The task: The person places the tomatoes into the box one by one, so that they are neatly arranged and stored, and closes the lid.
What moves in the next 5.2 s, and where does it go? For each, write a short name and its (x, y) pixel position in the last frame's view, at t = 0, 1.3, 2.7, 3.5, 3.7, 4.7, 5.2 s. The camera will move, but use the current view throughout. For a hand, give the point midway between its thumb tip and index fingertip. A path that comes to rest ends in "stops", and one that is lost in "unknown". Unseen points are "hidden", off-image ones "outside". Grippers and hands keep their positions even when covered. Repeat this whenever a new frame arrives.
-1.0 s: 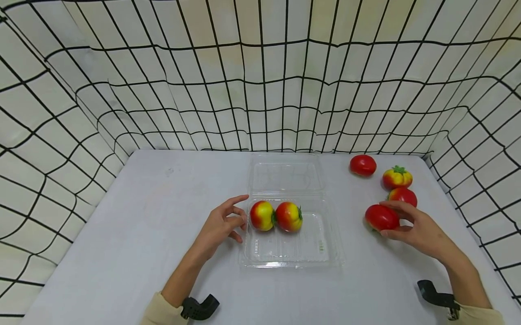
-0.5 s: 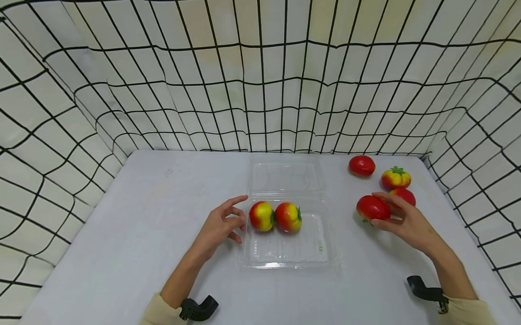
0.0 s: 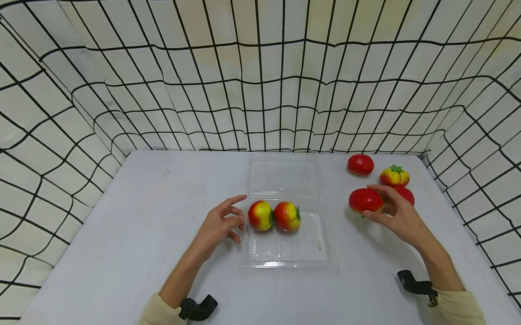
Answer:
red and yellow tomato: (366, 201) (352, 196) (333, 194) (322, 197) (321, 199) (313, 210) (313, 214)
right hand: (356, 200) (342, 191) (324, 190) (312, 193) (311, 194) (302, 205) (301, 210)

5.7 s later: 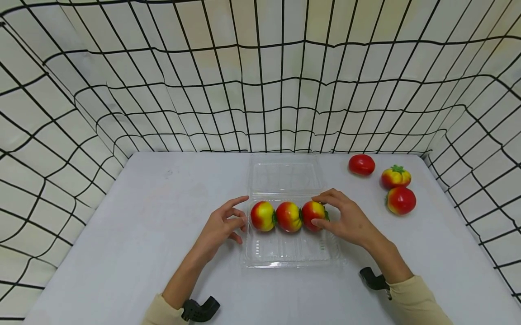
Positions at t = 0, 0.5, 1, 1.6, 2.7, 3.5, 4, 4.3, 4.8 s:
right hand: (302, 211) (302, 213) (312, 200) (323, 185) (342, 168) (348, 164) stops

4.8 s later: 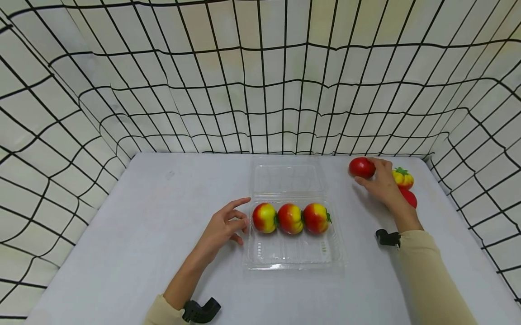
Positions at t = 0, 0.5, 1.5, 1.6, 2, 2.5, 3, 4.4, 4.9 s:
red and yellow tomato: (362, 168) (357, 170) (352, 170) (352, 170) (352, 173) (348, 175) (348, 176) (331, 186) (323, 188)
right hand: (351, 169) (348, 169) (344, 168) (343, 168) (343, 169) (339, 171) (336, 171) (316, 182) (312, 184)

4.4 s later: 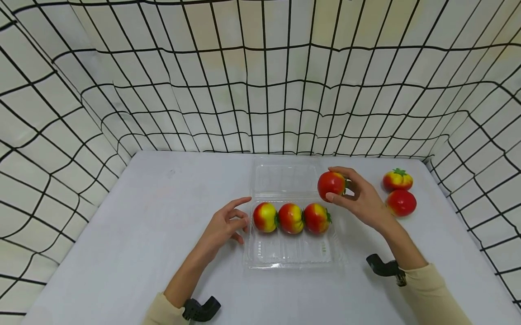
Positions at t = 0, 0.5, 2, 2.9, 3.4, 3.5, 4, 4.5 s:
red and yellow tomato: (332, 186) (325, 188) (300, 203) (282, 220) (275, 226) (275, 227) (271, 233) (268, 236)
right hand: (318, 182) (314, 184) (293, 199) (272, 216) (265, 222) (264, 223) (260, 229) (257, 232)

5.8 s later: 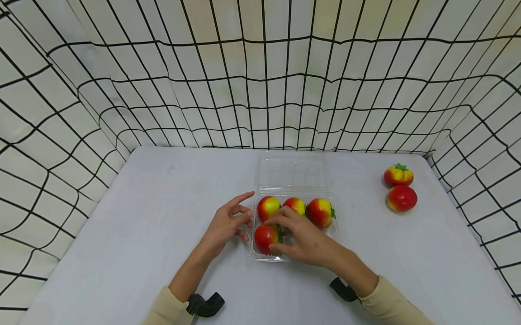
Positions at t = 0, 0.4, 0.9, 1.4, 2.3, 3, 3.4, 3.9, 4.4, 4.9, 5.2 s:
right hand: (256, 238) (256, 237) (261, 233) (279, 217) (311, 190) (327, 181) (332, 178) (343, 173) (358, 169) (370, 167) (374, 165)

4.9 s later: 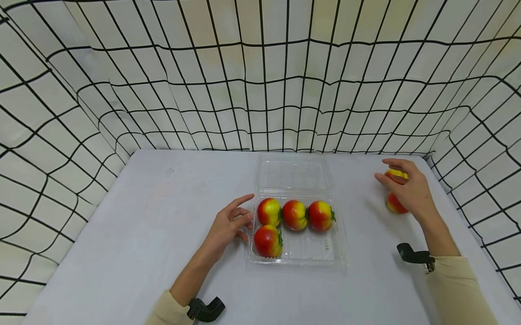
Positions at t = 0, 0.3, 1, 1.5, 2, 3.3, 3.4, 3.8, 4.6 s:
red and yellow tomato: (396, 177) (396, 177) (396, 177) (396, 177) (397, 178) (401, 171) (401, 171) (397, 167) (381, 171)
right hand: (369, 169) (374, 167) (387, 164) (388, 167) (387, 173) (395, 165) (394, 163) (387, 161) (370, 164)

